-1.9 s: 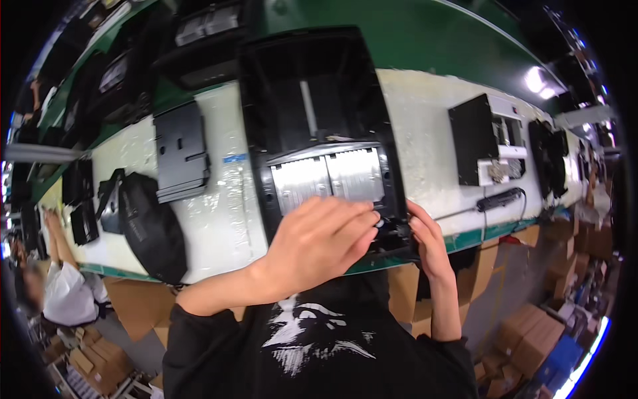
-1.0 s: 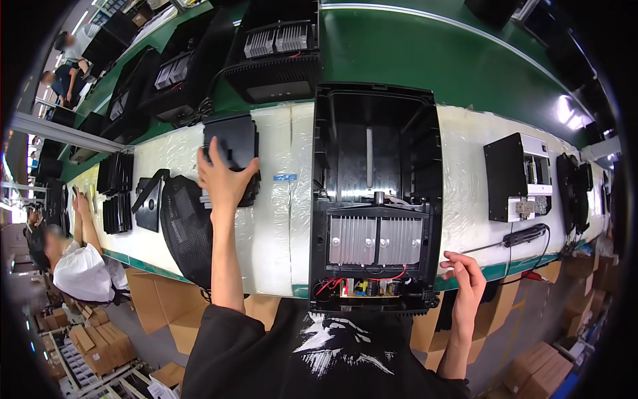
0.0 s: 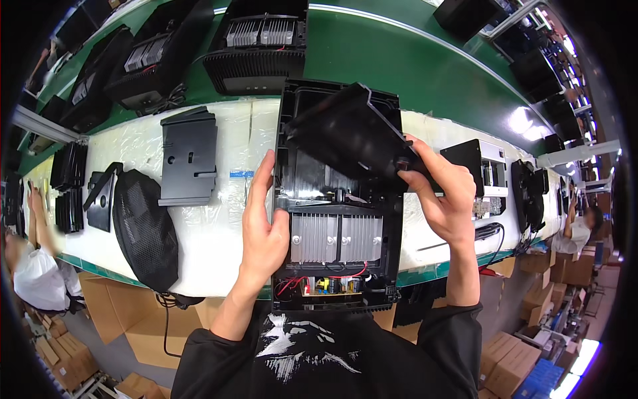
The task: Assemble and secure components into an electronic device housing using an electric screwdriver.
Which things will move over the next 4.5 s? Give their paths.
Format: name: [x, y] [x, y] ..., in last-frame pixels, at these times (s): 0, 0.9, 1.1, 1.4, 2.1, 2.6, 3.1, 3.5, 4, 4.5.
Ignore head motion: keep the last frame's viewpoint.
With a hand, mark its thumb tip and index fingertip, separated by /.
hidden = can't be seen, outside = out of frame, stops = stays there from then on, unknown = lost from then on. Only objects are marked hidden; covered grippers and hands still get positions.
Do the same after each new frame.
black device housing with heatsinks: [337, 198] [339, 194] [339, 195] [336, 197] [338, 197] [335, 195] [326, 194] [335, 195] [339, 196] [350, 198]
black plastic divider panel: [351, 138] [328, 183] [329, 181] [323, 187] [354, 190] stops
black electric screwdriver: [483, 233] [483, 233] [483, 233] [483, 233] [483, 233] [468, 237] [540, 291] [543, 296] [554, 195] [555, 280]
left hand: [280, 210]/[274, 158] [275, 215]/[278, 166] [276, 215]/[278, 167] [274, 214]/[275, 163] [275, 216]/[276, 162] [268, 219]/[274, 170] [266, 237]/[249, 178] [279, 249]/[258, 191] [282, 242]/[263, 184] [298, 237]/[286, 177]
right hand: [409, 175]/[410, 140] [396, 191]/[370, 167] [397, 191]/[375, 167] [383, 191]/[366, 172] [470, 187]/[474, 171] [479, 223]/[486, 238] [563, 300]/[569, 279] [557, 322]/[579, 281] [581, 198]/[569, 168] [586, 307]/[580, 265]

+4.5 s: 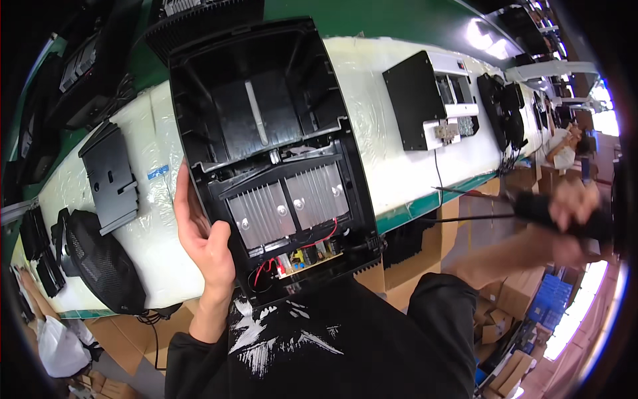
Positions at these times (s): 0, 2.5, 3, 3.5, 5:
black device housing with heatsinks: [271, 160] [275, 169] [270, 170] [271, 168] [278, 182]
black electric screwdriver: [558, 212] hidden hidden [505, 376] [457, 322]
left hand: [223, 226]/[186, 164] [329, 298]/[344, 273] [327, 299]/[337, 279] [340, 322]/[356, 277] [252, 233]/[241, 253]

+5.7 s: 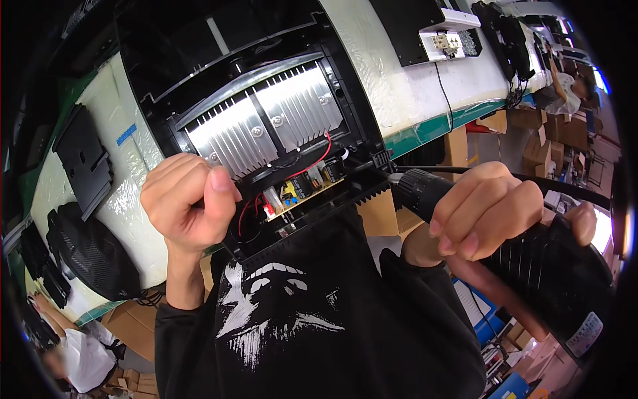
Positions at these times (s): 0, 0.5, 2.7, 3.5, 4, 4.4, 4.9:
black device housing with heatsinks: [249, 92] [251, 89] [231, 77] [236, 82] [230, 80] [226, 72] [236, 64]
black electric screwdriver: [508, 244] [511, 239] [496, 374] [296, 349] [290, 344] [249, 342] [249, 367]
left hand: [220, 164]/[220, 192] [220, 167]/[220, 195] [193, 161]/[155, 105] [205, 153]/[173, 98] [209, 149]/[176, 97] [216, 155]/[184, 104] [215, 151]/[181, 99]
right hand: [535, 320]/[570, 220] [556, 249]/[548, 221] unknown

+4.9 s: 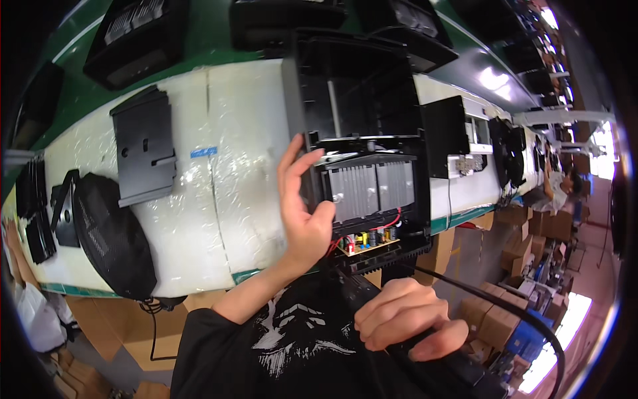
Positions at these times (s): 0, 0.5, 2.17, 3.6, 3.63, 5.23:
black device housing with heatsinks: [364, 150] [339, 172] [344, 173] [346, 175] [346, 174] [373, 213]
black electric screwdriver: [399, 329] [544, 270] [543, 199] [496, 163] [497, 164] [547, 172]
left hand: [322, 201]/[321, 154] [280, 242]/[269, 181] [282, 244]/[274, 180] [295, 244]/[269, 165] [295, 242]/[268, 164] [314, 174]/[321, 155]
right hand: [400, 363]/[410, 344] [553, 312]/[571, 259] unknown

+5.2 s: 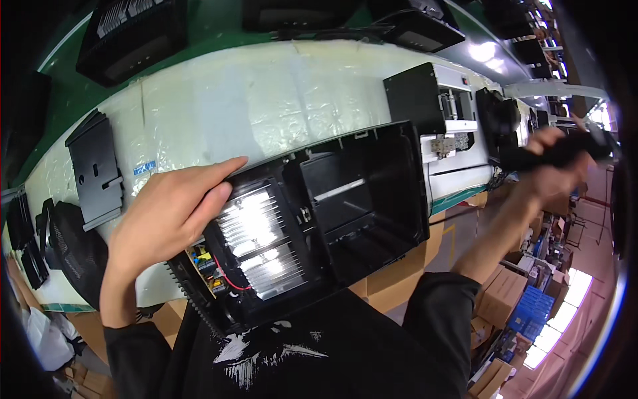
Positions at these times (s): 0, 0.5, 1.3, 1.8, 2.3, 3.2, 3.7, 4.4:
black device housing with heatsinks: [304, 224] [287, 228] [288, 219] [288, 221] [287, 226] [270, 245] [290, 202] [264, 176]
black electric screwdriver: [548, 157] [532, 153] [396, 141] [431, 176] [423, 161] [437, 144] [558, 242] [534, 223]
left hand: [223, 190]/[237, 162] [229, 184]/[238, 166] [224, 187]/[237, 167] [225, 187]/[239, 166] [227, 185]/[239, 163] [179, 246]/[128, 195] [174, 213]/[169, 125] [185, 78]/[214, 36]

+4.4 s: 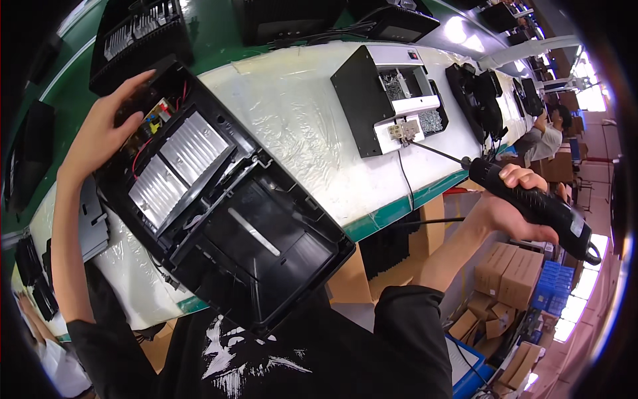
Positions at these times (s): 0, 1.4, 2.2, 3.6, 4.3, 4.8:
black device housing with heatsinks: [219, 195] [214, 196] [213, 197] [214, 195] [214, 200] [217, 208]
black electric screwdriver: [528, 202] [543, 254] [449, 329] [437, 317] [446, 307] [428, 305]
left hand: [136, 120]/[153, 78] [136, 88]/[138, 85] [134, 83]/[135, 81] [134, 84]/[135, 78] [132, 84]/[133, 77] [141, 82]/[130, 95]
right hand: [553, 254]/[562, 181] [585, 331]/[593, 275] [455, 347]/[435, 333] [441, 316]/[411, 323] [508, 288]/[409, 326] [450, 328]/[412, 326]

